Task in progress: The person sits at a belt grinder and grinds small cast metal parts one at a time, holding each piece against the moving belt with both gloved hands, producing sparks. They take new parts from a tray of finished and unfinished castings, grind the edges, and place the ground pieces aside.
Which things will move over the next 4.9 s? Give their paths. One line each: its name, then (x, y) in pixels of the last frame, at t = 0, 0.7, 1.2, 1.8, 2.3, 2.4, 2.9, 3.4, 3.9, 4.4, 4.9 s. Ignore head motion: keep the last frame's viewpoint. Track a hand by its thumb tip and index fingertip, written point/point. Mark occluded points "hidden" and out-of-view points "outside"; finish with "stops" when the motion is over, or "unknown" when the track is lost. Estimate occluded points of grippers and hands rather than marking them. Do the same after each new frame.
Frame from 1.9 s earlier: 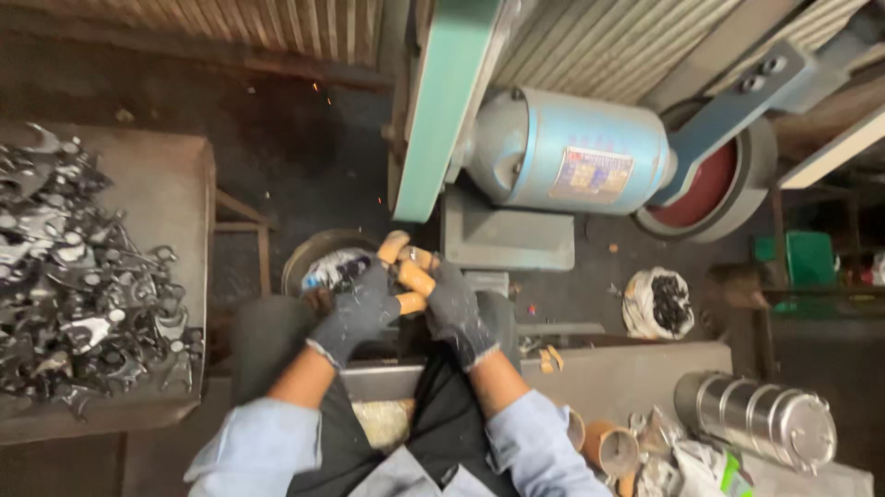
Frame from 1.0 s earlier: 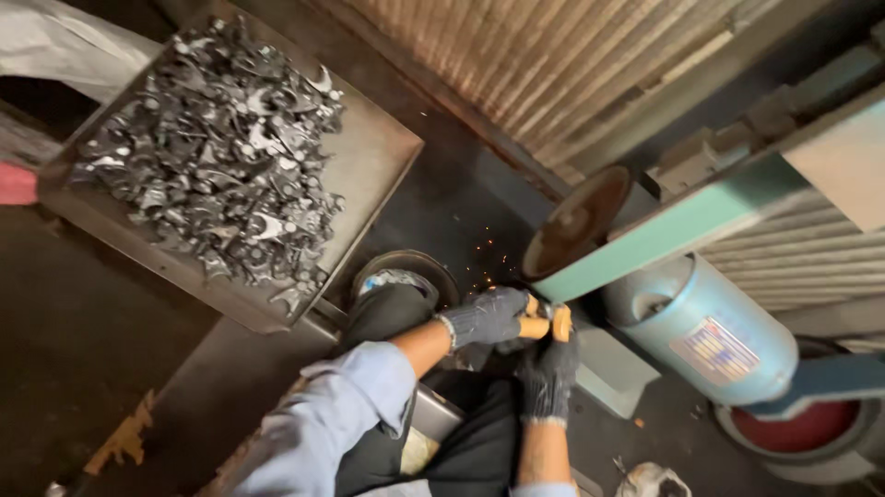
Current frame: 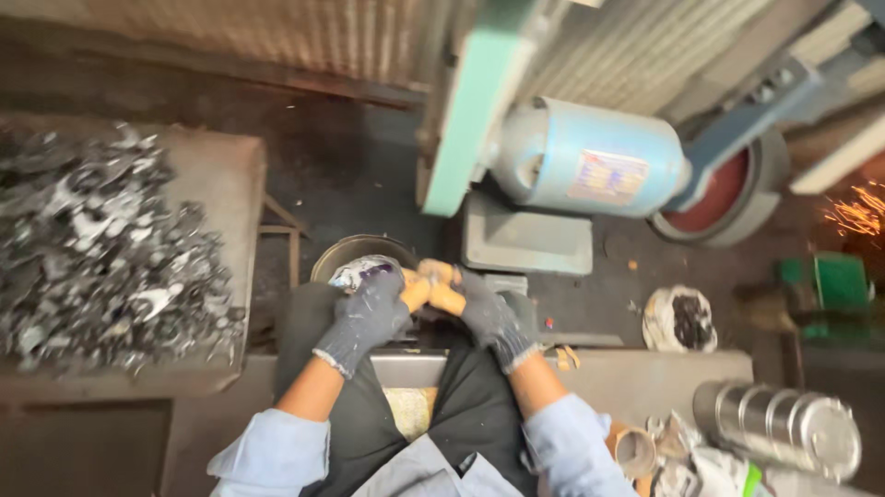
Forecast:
forked metal casting: (423, 280) (431, 246) (436, 230) (466, 231) (427, 227) (428, 227) (436, 227) (421, 226) (440, 253) (438, 243) (432, 285)
left hand: (423, 284)/(418, 286) (427, 264)/(410, 264) (424, 238)/(431, 232) (461, 257)/(472, 249) (419, 250)/(416, 235) (428, 251)/(420, 247) (430, 241)/(423, 231) (416, 240)/(418, 226) (445, 283)/(438, 240) (445, 252)/(454, 243) (453, 301)/(426, 239)
right hand: (432, 284)/(420, 281) (441, 248)/(423, 242) (444, 234)/(440, 230) (479, 237)/(478, 230) (429, 232)/(425, 230) (432, 232)/(435, 233) (448, 230)/(419, 230) (428, 232)/(422, 237) (437, 263)/(442, 247) (425, 254)/(421, 236) (448, 278)/(428, 266)

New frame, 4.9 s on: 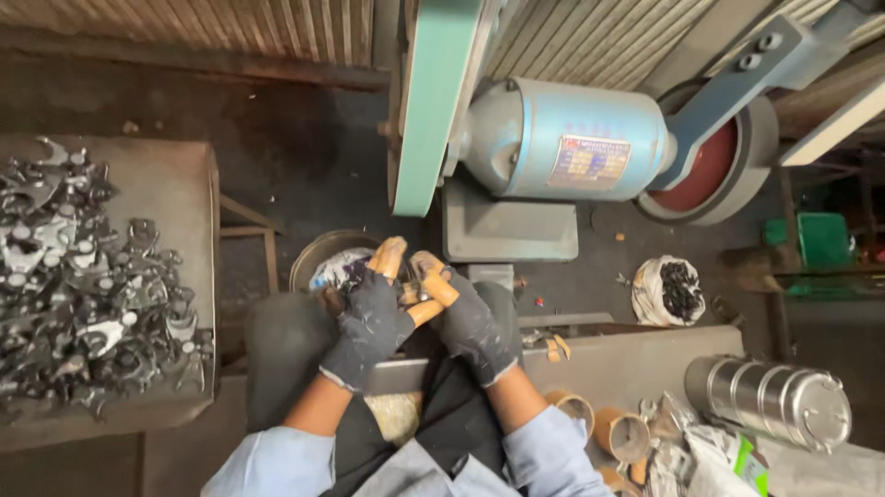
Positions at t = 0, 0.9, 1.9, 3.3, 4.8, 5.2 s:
forked metal casting: (411, 289) (411, 251) (453, 216) hidden hidden hidden
forked metal casting: (141, 235) (141, 235) (141, 235) (403, 223) (415, 222) (410, 225)
left hand: (435, 303)/(401, 240) (424, 297)/(430, 266) (450, 244)/(444, 242) (398, 231)/(390, 235) (411, 248)/(408, 239) (414, 240)/(414, 231)
right hand: (427, 281)/(406, 267) (414, 251)/(405, 254) (470, 210)/(452, 209) (412, 226)/(390, 236) (424, 227)/(425, 232) (424, 226)/(400, 224)

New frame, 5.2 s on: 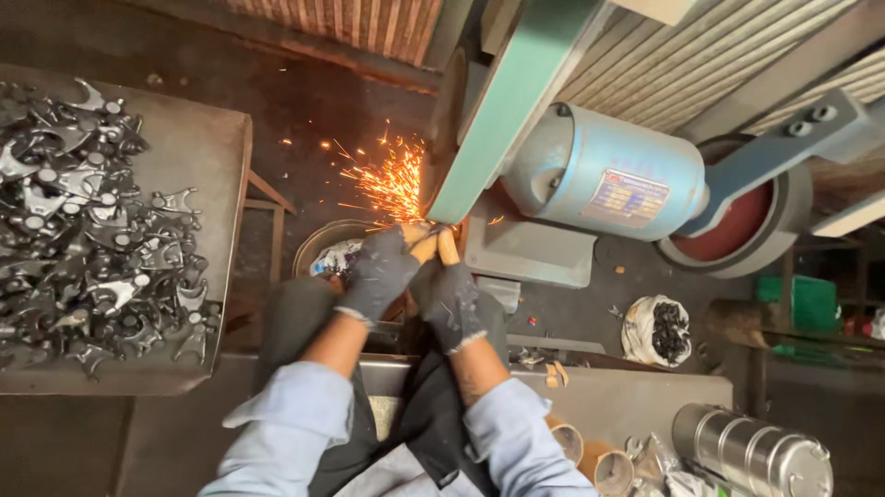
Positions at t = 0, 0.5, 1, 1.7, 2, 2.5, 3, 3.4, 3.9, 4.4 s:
forked metal casting: (434, 229) (446, 259) (429, 226) (428, 239) (415, 222) (445, 251) (436, 241) (442, 266) (445, 257) (433, 267)
left hand: (432, 244)/(433, 235) (424, 278)/(422, 251) (412, 254)/(415, 241) (427, 253)/(421, 231) (404, 247)/(405, 234) (438, 267)/(437, 251) (434, 232)/(443, 241) (428, 293)/(441, 261) (448, 293)/(457, 279) (432, 299)/(437, 275)
right hand: (445, 232)/(421, 225) (441, 277)/(445, 243) (430, 230)/(430, 234) (436, 248)/(430, 238) (424, 229)/(418, 229) (443, 259)/(447, 240) (430, 249)/(423, 228) (425, 283)/(441, 245) (442, 289)/(439, 255) (422, 281)/(421, 257)

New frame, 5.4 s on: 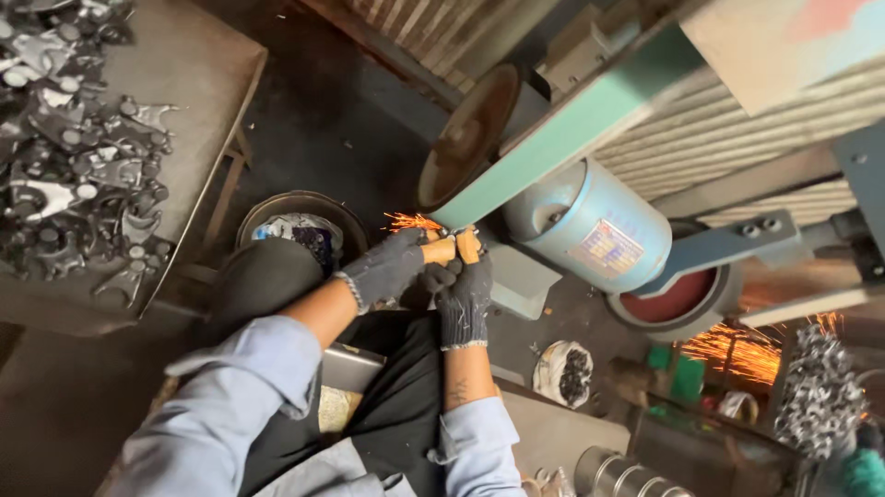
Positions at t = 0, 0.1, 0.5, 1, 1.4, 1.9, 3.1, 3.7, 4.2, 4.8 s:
forked metal casting: (454, 233) (450, 231) (477, 252) hidden hidden hidden hidden hidden hidden hidden
forked metal casting: (147, 113) (147, 113) (147, 113) (147, 113) (229, 172) (343, 253) (421, 237) (422, 261) (421, 226) (424, 236)
left hand: (430, 255)/(445, 258) (432, 255)/(448, 254) (453, 291)/(461, 269) (330, 263)/(331, 233) (174, 101)/(185, 98) (328, 249)/(330, 220) (392, 246)/(388, 238) (387, 275)/(395, 243) (392, 250)/(394, 233) (398, 243)/(402, 228)
right hand: (470, 232)/(457, 237) (469, 226)/(460, 232) (492, 253)/(490, 232) (450, 351)/(468, 303) (406, 469)/(420, 409) (393, 386)/(401, 342) (422, 242)/(415, 241) (411, 262)/(431, 241) (416, 234)/(411, 236) (420, 240)/(417, 229)

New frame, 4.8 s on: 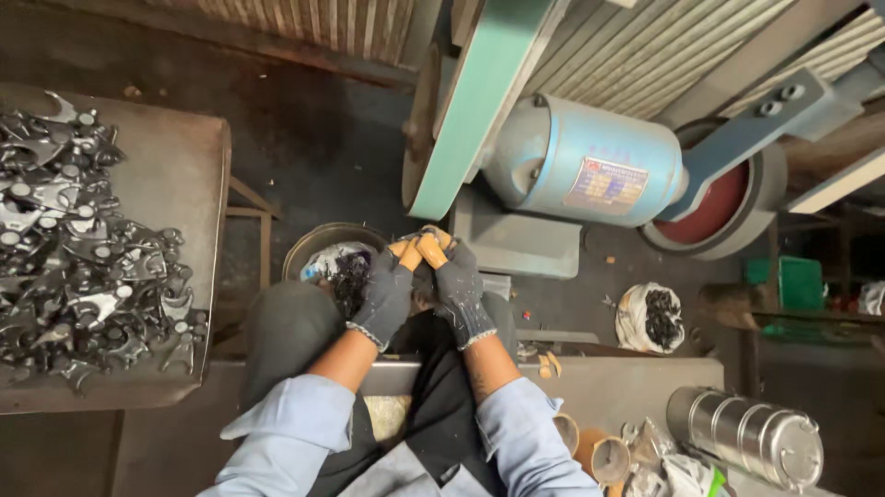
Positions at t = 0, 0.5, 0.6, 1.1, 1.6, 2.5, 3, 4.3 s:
forked metal casting: (426, 233) (433, 228) (436, 231) (431, 247) (430, 259) (416, 237) (421, 237) hidden
left hand: (409, 247)/(410, 231) (421, 241)/(415, 236) (426, 247)/(425, 237) (430, 258)/(441, 253) (422, 285)/(427, 253) (419, 263)/(426, 244) (408, 271)/(416, 258) (197, 198)/(183, 211)
right hand: (428, 237)/(425, 227) (444, 238)/(431, 236) (451, 245)/(440, 237) (422, 274)/(419, 243) (407, 284)/(411, 250) (405, 265)/(413, 242) (419, 250)/(412, 240) (367, 345)/(370, 311)

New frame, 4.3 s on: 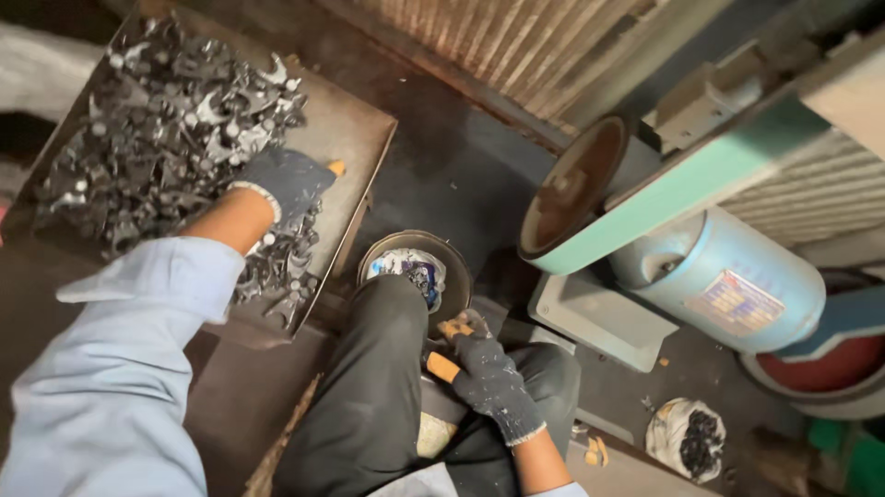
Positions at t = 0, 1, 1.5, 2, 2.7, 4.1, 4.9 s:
forked metal casting: hidden (504, 261) (518, 273) (552, 284) (517, 267) (510, 299) (520, 307)
left hand: (335, 174)/(315, 179) (495, 275)/(476, 282) (490, 280)/(488, 266) (517, 306)/(523, 287) (499, 292)/(496, 281) (495, 323)/(515, 278) (497, 330)/(515, 297)
right hand: (434, 361)/(444, 329) (508, 278)/(484, 267) (521, 284)/(513, 281) (552, 298)/(559, 275) (522, 274)/(514, 275) (503, 311)/(516, 292) (496, 323)/(509, 296)

